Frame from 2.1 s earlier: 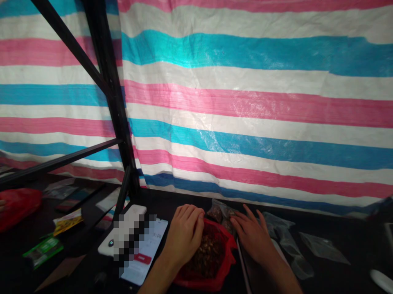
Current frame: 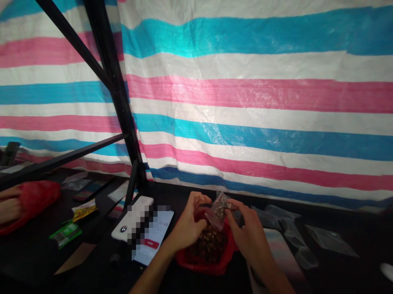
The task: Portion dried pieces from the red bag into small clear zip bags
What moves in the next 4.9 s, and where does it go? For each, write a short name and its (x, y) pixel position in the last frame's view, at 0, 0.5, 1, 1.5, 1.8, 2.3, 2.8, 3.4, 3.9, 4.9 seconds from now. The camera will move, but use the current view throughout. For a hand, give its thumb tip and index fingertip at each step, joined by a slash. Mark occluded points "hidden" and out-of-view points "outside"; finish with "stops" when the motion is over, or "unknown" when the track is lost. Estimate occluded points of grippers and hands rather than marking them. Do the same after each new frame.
small clear zip bag: (217, 211) (210, 218) (212, 219) (215, 216) (244, 196) (261, 206) stops
small clear zip bag: hidden hidden hidden hidden (233, 213) (233, 213) (233, 208) (206, 223) (215, 208) (216, 215)
left hand: (211, 218)/(207, 204) (224, 233)/(222, 212) (222, 231)/(222, 212) (222, 229)/(222, 208) (215, 220)/(217, 198) (200, 205)/(205, 199) (186, 218)/(203, 209) (209, 204)/(218, 205) (194, 190)/(210, 193) (219, 215)/(217, 222)
right hand: (227, 210)/(225, 201) (220, 220)/(214, 214) (226, 218)/(220, 219) (227, 215)/(222, 215) (260, 196)/(260, 188) (243, 208)/(241, 206) (236, 214)/(230, 210) (218, 222)/(210, 214) (226, 208)/(226, 213) (220, 219)/(219, 225)

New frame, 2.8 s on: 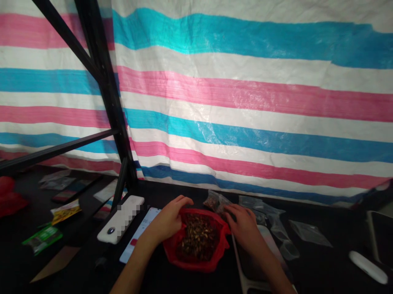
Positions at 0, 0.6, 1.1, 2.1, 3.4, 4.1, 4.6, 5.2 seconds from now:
small clear zip bag: (225, 207) (199, 222) (208, 207) (209, 214) (206, 212) (207, 217) (206, 219) (205, 222)
left hand: (178, 217)/(195, 208) (202, 203)/(210, 204) (187, 189)/(203, 192) (211, 214)/(209, 220) (209, 216)/(208, 203) (216, 233)/(215, 206) (219, 232)/(214, 199) (215, 236)/(216, 205)
right hand: (227, 212)/(221, 208) (211, 221)/(202, 213) (219, 207)/(218, 212) (212, 217)/(211, 223) (213, 218)/(209, 206) (214, 217)/(211, 207) (213, 219)/(209, 206) (217, 216)/(213, 211)

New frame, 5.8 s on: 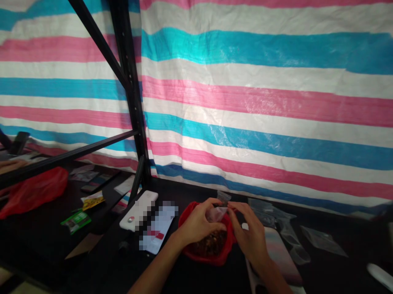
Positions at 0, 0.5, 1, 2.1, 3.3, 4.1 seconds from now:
small clear zip bag: (217, 214) (231, 195) hidden hidden hidden hidden
small clear zip bag: (223, 197) (223, 197) (223, 197) (215, 205) (218, 208) (214, 217)
left hand: (225, 230)/(223, 204) (206, 199)/(213, 194) (197, 195)/(202, 196) (218, 208)/(217, 213) (206, 199)/(211, 208) (226, 234)/(228, 217)
right hand: (230, 212)/(227, 206) (249, 202)/(244, 195) (237, 197)/(235, 197) (215, 211)/(214, 212) (228, 202)/(226, 195) (220, 213)/(218, 203)

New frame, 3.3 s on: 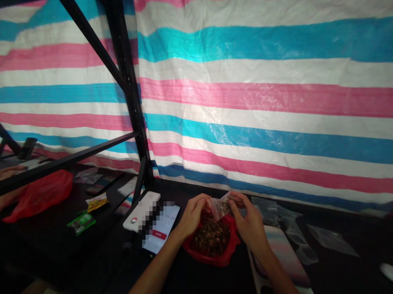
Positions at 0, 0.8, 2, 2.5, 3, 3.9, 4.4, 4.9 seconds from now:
small clear zip bag: (220, 206) (216, 215) (218, 209) (215, 213) (211, 216) (219, 217) (229, 213) (232, 213)
left hand: (208, 197)/(213, 206) (228, 232)/(230, 215) (191, 201)/(192, 199) (183, 217)/(188, 212) (189, 229)/(196, 226) (184, 226)/(180, 225) (196, 239)/(185, 220) (193, 235)/(187, 221)
right hand: (230, 199)/(228, 193) (222, 211)/(219, 201) (231, 207)/(224, 201) (229, 210)/(221, 204) (225, 216)/(215, 211) (232, 217)/(218, 213) (227, 214)/(219, 204) (231, 203)/(229, 196)

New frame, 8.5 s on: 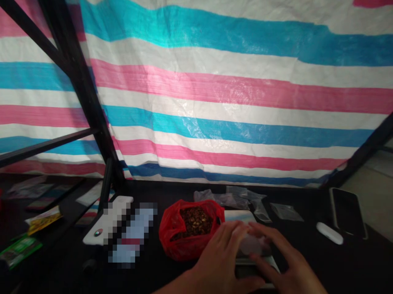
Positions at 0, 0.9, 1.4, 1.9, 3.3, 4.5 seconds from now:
small clear zip bag: (253, 244) (268, 212) (247, 206) (224, 217) (179, 203) (173, 201)
left hand: (260, 284)/(251, 229) (230, 252)/(245, 243) unknown
right hand: (255, 249)/(252, 224) (270, 214)/(270, 217) (256, 220)/(257, 215) (233, 228)/(230, 220) (210, 224)/(198, 212) (195, 221)/(191, 214)

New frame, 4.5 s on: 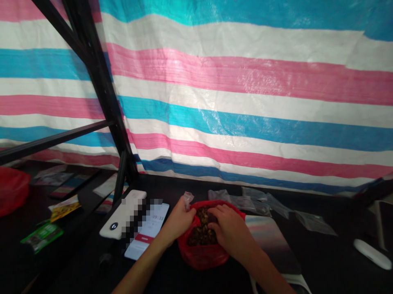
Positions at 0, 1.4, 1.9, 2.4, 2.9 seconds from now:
red plastic bag of dried pieces: (205, 235) (209, 242) (209, 242) (208, 234) (208, 233)
small clear zip bag: (187, 198) (207, 216) (209, 214) (193, 207) (182, 199)
left hand: (192, 208)/(195, 202) (210, 221)/(213, 208) (209, 217)/(212, 205) (193, 209)/(192, 203) (183, 202)/(183, 201)
right hand: (212, 222)/(207, 214) (215, 219)/(202, 207) (212, 217)/(207, 198) (224, 216)/(213, 205) (233, 210)/(217, 196)

